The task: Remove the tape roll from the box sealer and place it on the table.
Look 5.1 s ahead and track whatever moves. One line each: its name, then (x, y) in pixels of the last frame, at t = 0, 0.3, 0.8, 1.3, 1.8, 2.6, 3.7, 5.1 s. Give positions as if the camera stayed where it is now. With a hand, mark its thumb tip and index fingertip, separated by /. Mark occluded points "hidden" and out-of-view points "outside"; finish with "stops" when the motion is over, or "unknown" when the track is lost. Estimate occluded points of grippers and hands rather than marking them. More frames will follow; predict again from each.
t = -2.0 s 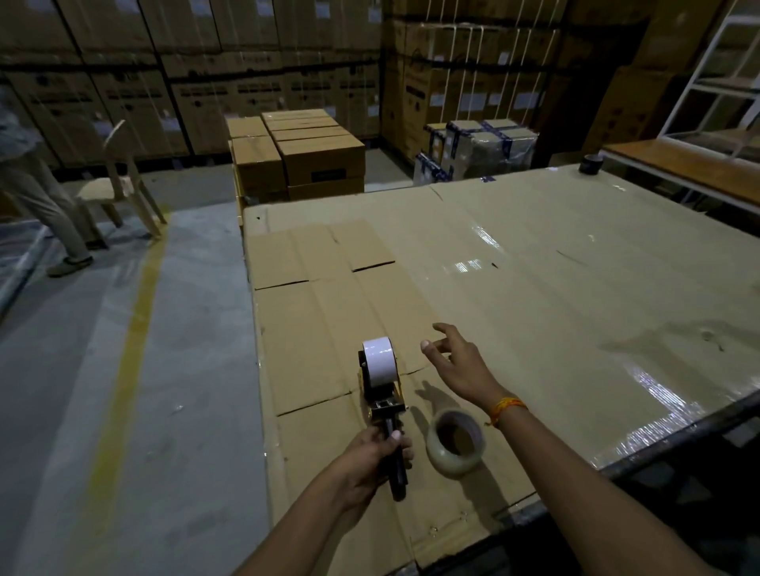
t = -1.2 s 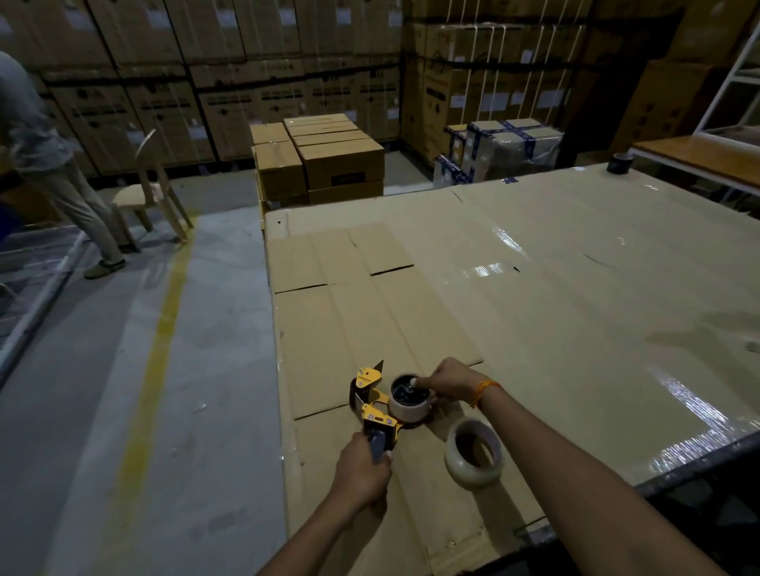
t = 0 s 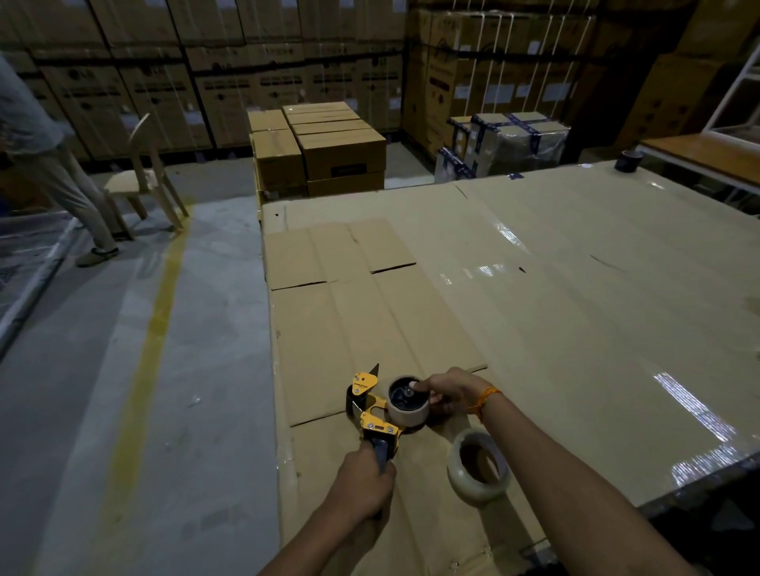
empty tape roll core: (408, 404) (408, 402) (407, 399) (410, 404) (418, 412) (423, 413) (417, 403) (407, 404)
right hand: (409, 392)/(422, 396) (416, 392)/(426, 395) (411, 386)/(422, 394) (417, 391)/(427, 394) (407, 396)/(416, 391) (415, 399)/(415, 395) (428, 435)/(416, 414) (403, 429)/(411, 384)

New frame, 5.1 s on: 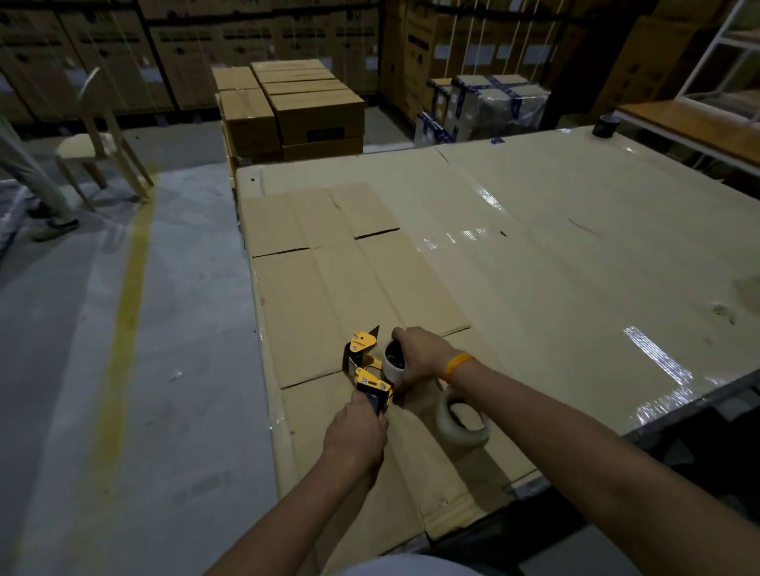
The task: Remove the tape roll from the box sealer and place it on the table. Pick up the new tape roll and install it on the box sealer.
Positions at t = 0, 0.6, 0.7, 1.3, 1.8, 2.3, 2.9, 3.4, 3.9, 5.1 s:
empty tape roll core: (395, 362) (398, 365) (397, 364) (400, 365) (401, 365) (408, 362) (411, 362) (412, 362) (440, 321) (456, 335)
full clear tape roll: (462, 419) (462, 419) (462, 419) (462, 419) (462, 419) (462, 419) (462, 419) (462, 419) (462, 419) (470, 404)
right hand: (392, 386)/(399, 343) (406, 392)/(382, 338) (404, 389)/(382, 338) (407, 392)/(387, 337) (407, 384)/(394, 338) (404, 357)/(425, 359) (409, 344)/(422, 352) (413, 345)/(421, 348) (456, 313)/(458, 322) (441, 421)/(485, 388)

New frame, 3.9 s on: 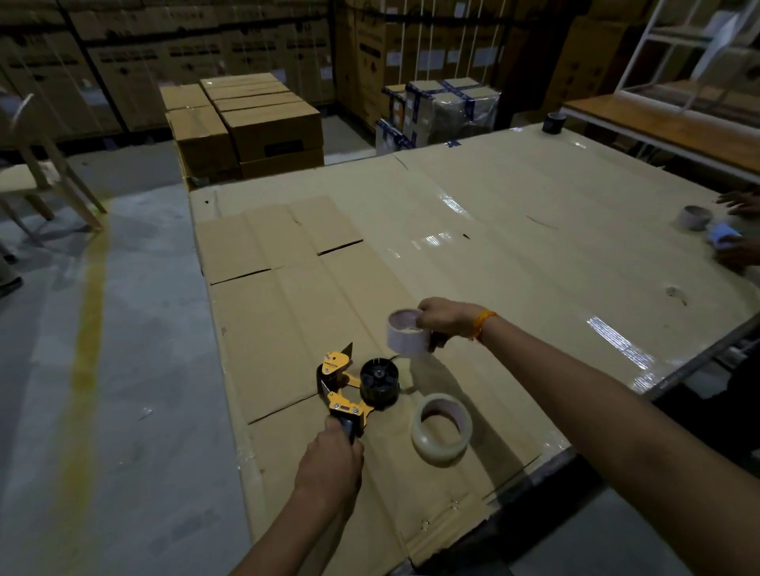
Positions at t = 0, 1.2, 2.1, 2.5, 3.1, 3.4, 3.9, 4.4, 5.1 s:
empty tape roll core: (408, 333) (424, 345) stops
full clear tape roll: (442, 429) (438, 422) (373, 364) (372, 366) (372, 378) (371, 378) (378, 370) (375, 381) (378, 380)
left hand: (356, 439)/(345, 432) (363, 433)/(341, 433) (364, 427)/(344, 425) (364, 426)/(345, 423) (367, 430)/(347, 428) (369, 432)/(351, 435) (368, 475)/(351, 474) (354, 484)/(340, 476) (354, 461)/(327, 483)
right hand: (422, 324)/(426, 332) (415, 439)/(458, 398) (357, 386)/(383, 340) (358, 382)/(380, 353) (382, 392)/(374, 345) (384, 381)/(359, 345) (350, 419)/(336, 390) (331, 443)/(377, 415) (368, 400)/(382, 353)

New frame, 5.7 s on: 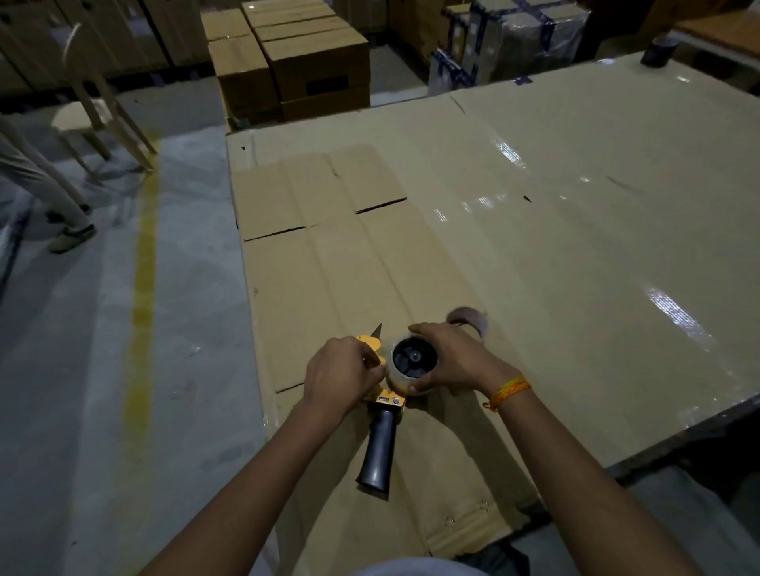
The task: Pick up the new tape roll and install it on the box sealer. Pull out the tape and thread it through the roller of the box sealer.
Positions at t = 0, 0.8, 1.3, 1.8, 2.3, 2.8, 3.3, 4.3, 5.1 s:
yellow and black box sealer: (386, 395) (394, 398) (390, 397) (388, 397) (386, 395) (383, 393) (384, 395) (385, 407) (383, 417)
full clear tape roll: (413, 362) (413, 362) (414, 363) (414, 363) (411, 363) (409, 363) (407, 363) (385, 375) (382, 416)
left hand: (385, 364)/(377, 359) (371, 364)/(374, 360) (371, 355)/(371, 354) (374, 360)/(371, 355) (367, 361)/(363, 357) (355, 380)/(351, 383) (359, 386)/(350, 386) (330, 374)/(327, 370) (343, 339)/(346, 335)
right hand: (407, 389)/(413, 325) (410, 390)/(416, 326) (368, 428)/(406, 421) (364, 437)/(377, 438) (368, 427)/(385, 423) (368, 432)/(383, 428) (373, 433)/(388, 429) (404, 457)/(404, 459) (395, 506)/(401, 497)

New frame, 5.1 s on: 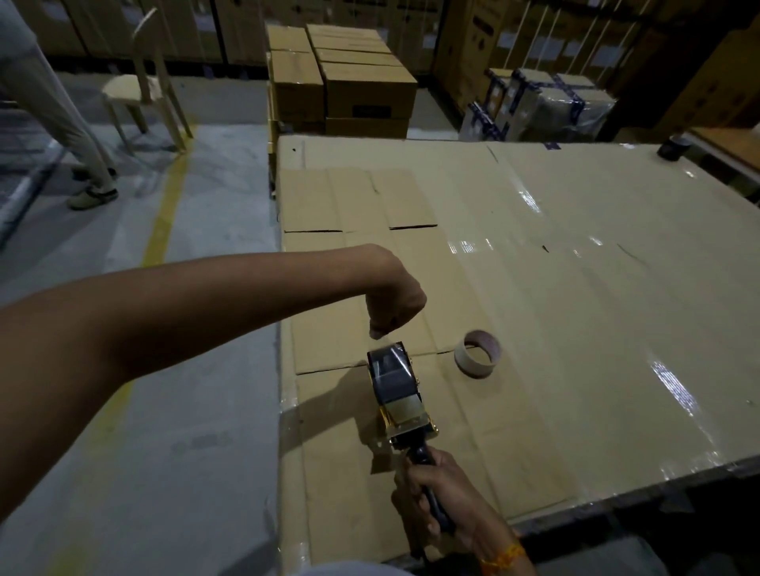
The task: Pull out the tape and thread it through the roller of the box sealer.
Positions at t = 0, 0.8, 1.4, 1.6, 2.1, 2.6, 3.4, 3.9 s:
yellow and black box sealer: (404, 410) (411, 415) (408, 417) (412, 416) (415, 411) (419, 407) (413, 380) (392, 373)
full clear tape roll: (405, 407) (411, 413) (411, 415) (413, 418) (416, 406) (420, 388) (427, 359) (415, 351)
left hand: (382, 331)/(383, 329) (387, 338)/(389, 336) (382, 357)/(387, 342) (384, 355)/(391, 346) (390, 348)/(396, 341) (394, 344)/(400, 344) (362, 335)/(357, 342) (346, 389)/(352, 401)
right hand: (405, 492)/(410, 485) (407, 490)/(416, 488) (404, 487)/(411, 488) (410, 451)/(410, 464) (421, 433)/(421, 475) (429, 412)/(417, 485) (408, 426)/(422, 439) (381, 406)/(398, 415)

